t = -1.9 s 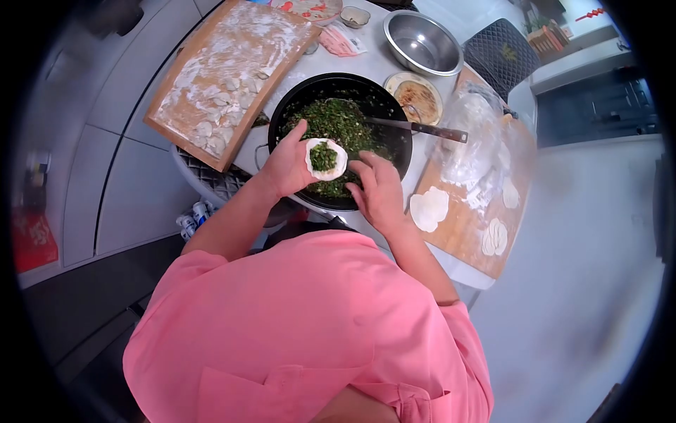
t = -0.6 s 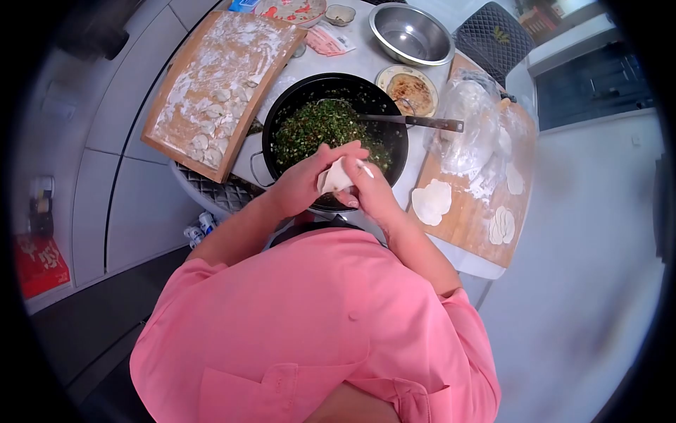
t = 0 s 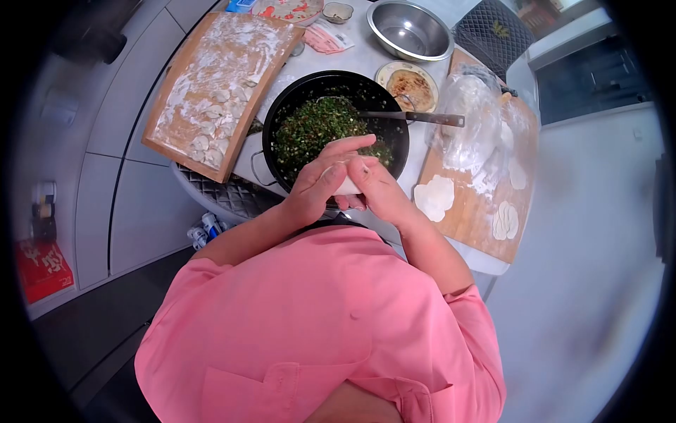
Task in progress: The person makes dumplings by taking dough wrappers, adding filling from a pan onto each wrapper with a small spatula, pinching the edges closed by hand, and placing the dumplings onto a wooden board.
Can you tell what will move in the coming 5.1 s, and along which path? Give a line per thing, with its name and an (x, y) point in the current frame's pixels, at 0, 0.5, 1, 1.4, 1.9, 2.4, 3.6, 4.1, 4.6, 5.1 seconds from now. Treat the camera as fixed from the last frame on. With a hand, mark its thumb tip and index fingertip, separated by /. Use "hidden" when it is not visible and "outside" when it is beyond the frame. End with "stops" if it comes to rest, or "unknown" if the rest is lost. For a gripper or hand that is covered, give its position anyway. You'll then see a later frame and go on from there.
white dumpling wrapper: (346, 183) (335, 202) (317, 162) (224, 76) hidden hidden hidden hidden hidden hidden
white dumpling wrapper: hidden hidden hidden hidden (429, 184) (438, 192) (372, 193) (287, 167) (281, 167) (284, 161)
small metal spatula: hidden hidden hidden hidden (362, 168) (362, 168) (362, 168) (359, 173) (356, 178) (338, 159)
left hand: (340, 161)/(369, 162) (333, 177)/(366, 161) (310, 160)/(319, 150) (223, 76)/(226, 74) (230, 76)/(234, 69) (226, 69)/(230, 60) (373, 176)/(387, 177) (276, 156)/(289, 147) (269, 156)/(285, 148) (280, 154)/(283, 145)
right hand: (353, 156)/(333, 184) (338, 184)/(335, 190) (297, 185)/(303, 170) (327, 154)/(349, 131) (445, 172)/(447, 170) (438, 194)/(440, 191) (384, 180)/(388, 169) (371, 172)/(367, 167) (367, 178)/(366, 177) (351, 160)/(348, 164)

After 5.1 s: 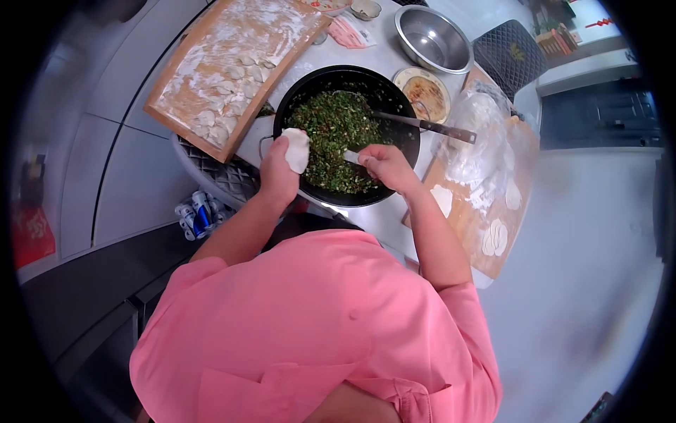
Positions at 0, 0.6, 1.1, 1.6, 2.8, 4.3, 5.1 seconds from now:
white dumpling wrapper: (296, 150) (330, 120) (339, 134) (334, 131) (332, 133) (360, 157) (364, 161)
small metal spatula: (352, 157) (349, 139) (353, 143) (360, 139) (356, 161) hidden hidden
left hand: (295, 143)/(298, 133) (327, 109)/(334, 101) (320, 115)/(341, 111) (312, 112)/(339, 107) (311, 113)/(340, 112) (367, 155)/(375, 149) (361, 156)/(375, 153)
right hand: (363, 160)/(359, 163) (377, 180)/(364, 148) (374, 177)/(366, 153) (379, 178)/(372, 152) (383, 196)/(373, 175) (373, 162)/(377, 157) (366, 166)/(364, 146)

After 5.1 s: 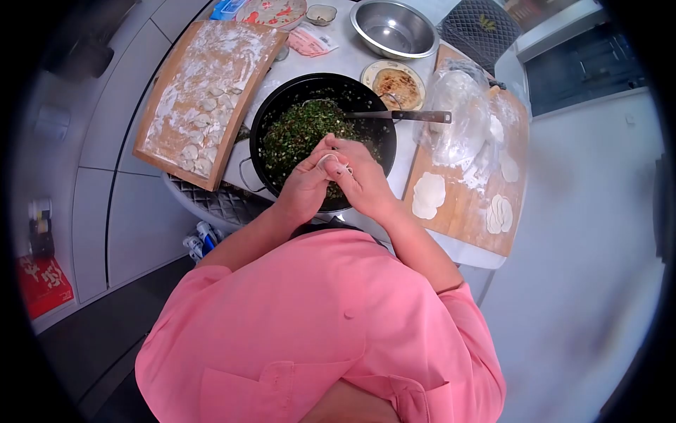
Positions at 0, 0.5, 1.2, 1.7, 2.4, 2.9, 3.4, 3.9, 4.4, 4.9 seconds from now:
white dumpling wrapper: (333, 164) (332, 176) (330, 196) (322, 173) (230, 75) (246, 71) hidden hidden hidden hidden
left hand: (326, 159)/(340, 154) (322, 153)/(349, 147) (329, 171)/(358, 161) (327, 168)/(339, 154) (233, 70)/(234, 68) (248, 74)/(253, 68) (256, 60)/(262, 47) (296, 92)/(304, 77) (344, 148)/(356, 133) (362, 182)/(373, 168)
right hand: (332, 168)/(329, 149) (340, 153)/(323, 186) (336, 174)/(326, 189) (317, 170)/(313, 130) (348, 157)/(358, 138) (431, 163)/(432, 157) (440, 184)/(442, 182) (437, 186)/(442, 186) (439, 186)/(442, 186) (440, 191)/(444, 190)

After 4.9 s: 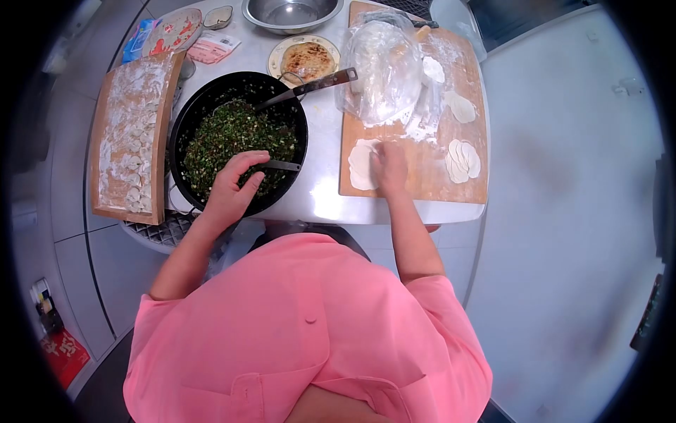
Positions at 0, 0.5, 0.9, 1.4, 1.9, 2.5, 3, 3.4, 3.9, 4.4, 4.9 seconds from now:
white dumpling wrapper: hidden (364, 171) (366, 174) (305, 194) (165, 189) (182, 198) (178, 197) (194, 196) (232, 165) (231, 153) (216, 154)
small metal spatula: (279, 165) (279, 165) (279, 165) (279, 165) (273, 168) (265, 171) (278, 149) (264, 153) (256, 154) (239, 162) (234, 160)
left hand: (259, 178)/(267, 160) (294, 197)/(302, 182) (330, 202)/(336, 185) (306, 185)/(314, 186) (155, 201)/(151, 186) (161, 201)/(170, 182) (154, 200)/(168, 180) (175, 194)/(184, 177) (215, 162)/(224, 147) (206, 146)/(223, 134) (184, 151)/(205, 138)
right hand: (376, 155)/(380, 153) (376, 155)/(381, 150) (375, 178)/(379, 173) (309, 173)/(305, 168) (279, 159)/(275, 158) (264, 178)/(264, 172) (277, 150)/(272, 144) (265, 159)/(259, 157) (260, 160)/(251, 153) (259, 190)/(234, 168) (256, 186)/(228, 168)

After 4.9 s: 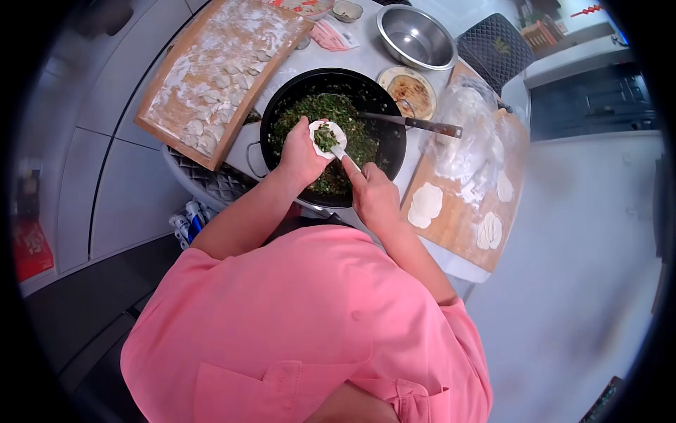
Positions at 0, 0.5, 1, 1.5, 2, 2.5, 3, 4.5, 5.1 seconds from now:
white dumpling wrapper: (327, 139) (299, 129) (294, 138) (323, 142) (323, 138) (319, 141) (297, 126) (353, 166) (350, 167)
small metal spatula: (339, 152) (371, 157) (349, 153) (340, 147) (337, 153) (342, 149) (348, 157) hidden hidden
left hand: (305, 119)/(329, 119) (278, 112)/(302, 109) (271, 120)/(293, 115) (310, 122)/(332, 122) (298, 117)/(327, 114) (294, 120)/(324, 118) (272, 109)/(300, 105) (346, 156)/(361, 158) (348, 155)/(359, 149)
right hand: (361, 187)/(347, 159) (383, 167)/(379, 155) (367, 160)/(358, 158) (363, 177)/(356, 158) (360, 186)/(349, 163) (367, 184)/(355, 160) (369, 193)/(362, 168) (344, 178)/(372, 133) (353, 168)/(344, 163)

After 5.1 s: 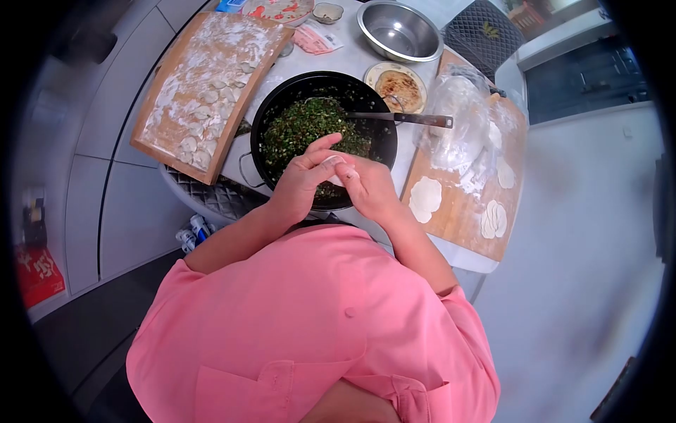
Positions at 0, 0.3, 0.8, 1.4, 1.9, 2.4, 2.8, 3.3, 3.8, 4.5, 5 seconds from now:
white dumpling wrapper: (336, 169) (343, 167) (348, 179) (342, 188) (305, 158) (221, 67) (225, 68) hidden hidden hidden hidden
white dumpling wrapper: hidden hidden hidden hidden hidden hidden hidden (426, 196) (428, 196) (389, 194) (275, 162)
small metal spatula: hidden hidden hidden hidden hidden (350, 181) (350, 181) (350, 181) (350, 181) (350, 171) (349, 164)
left hand: (333, 158)/(344, 150) (348, 161)/(360, 155) (351, 161)/(371, 165) (336, 163)/(364, 159) (300, 156)/(308, 150) (224, 64)/(226, 63) (227, 71)/(233, 66) (219, 61)/(223, 49) (247, 88)/(251, 73) (352, 144)/(382, 154) (262, 151)/(274, 139)
right hand: (338, 170)/(330, 166) (359, 150)/(330, 177) (364, 155)/(334, 188) (355, 172)/(336, 182) (312, 186)/(325, 155) (352, 166)/(354, 161) (376, 162)/(371, 162) (455, 197)/(453, 197) (435, 192)/(438, 194) (403, 182)/(405, 178) (356, 180)/(353, 175)

